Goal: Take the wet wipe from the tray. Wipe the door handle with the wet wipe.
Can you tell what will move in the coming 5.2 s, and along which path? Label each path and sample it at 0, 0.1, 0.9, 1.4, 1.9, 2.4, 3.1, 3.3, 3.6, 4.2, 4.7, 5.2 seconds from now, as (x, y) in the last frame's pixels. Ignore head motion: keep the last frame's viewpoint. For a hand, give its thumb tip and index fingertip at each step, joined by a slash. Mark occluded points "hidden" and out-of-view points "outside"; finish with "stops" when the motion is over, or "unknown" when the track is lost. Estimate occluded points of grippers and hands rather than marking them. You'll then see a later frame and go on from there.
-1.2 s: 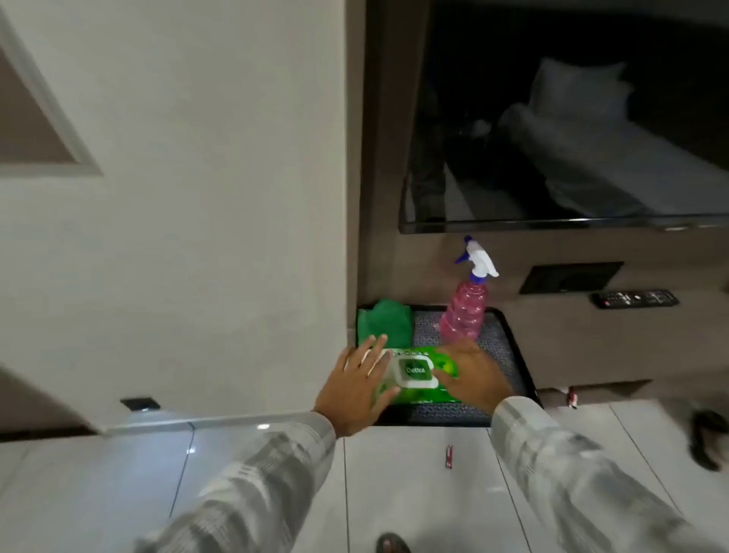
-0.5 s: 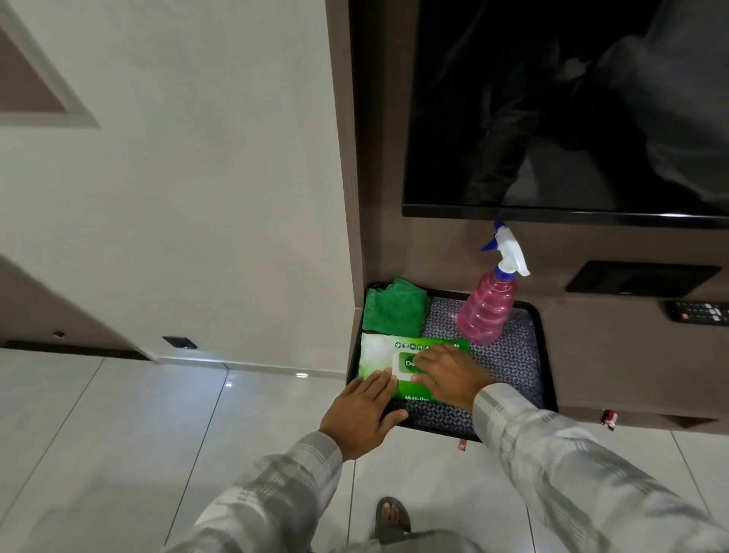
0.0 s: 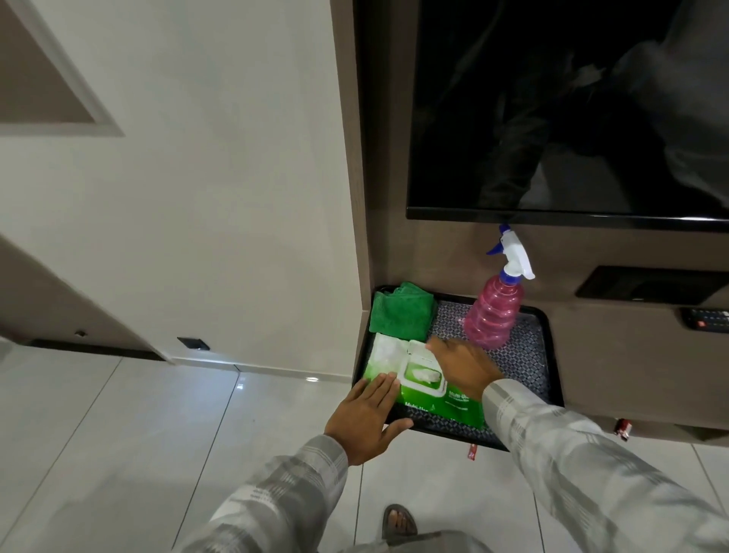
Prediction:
green wet wipes pack with flip lid: (423, 379) (424, 379) (423, 377) (422, 379) (416, 373) (346, 384) hidden hidden hidden hidden hidden hidden
white wet wipe: (424, 375) (424, 375) (424, 366) (423, 359) (422, 397) (206, 339) outside outside outside outside outside outside
left hand: (408, 418)/(396, 377) (409, 417)/(398, 375) (410, 412)/(407, 385) (405, 403)/(397, 369) (395, 404)/(407, 377) (204, 349)/(212, 350) outside outside outside outside outside outside
right hand: (439, 357)/(433, 347) (440, 348)/(434, 336) (441, 366)/(437, 359) (444, 346)/(444, 351) (440, 382)/(439, 386) (211, 336)/(216, 343) outside outside outside outside outside outside

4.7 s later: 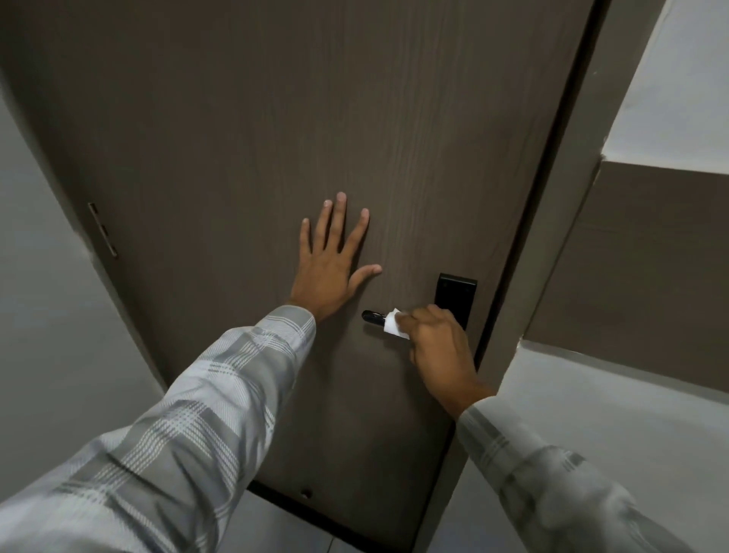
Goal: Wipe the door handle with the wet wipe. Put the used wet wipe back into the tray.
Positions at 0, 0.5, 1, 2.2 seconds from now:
white wet wipe: (395, 324) (367, 318) (415, 327) outside
left hand: (379, 264)/(360, 212) (379, 265)/(361, 211) (379, 265)/(361, 213) outside
right hand: (413, 344)/(403, 323) (382, 339)/(371, 319) (430, 379)/(422, 336) outside

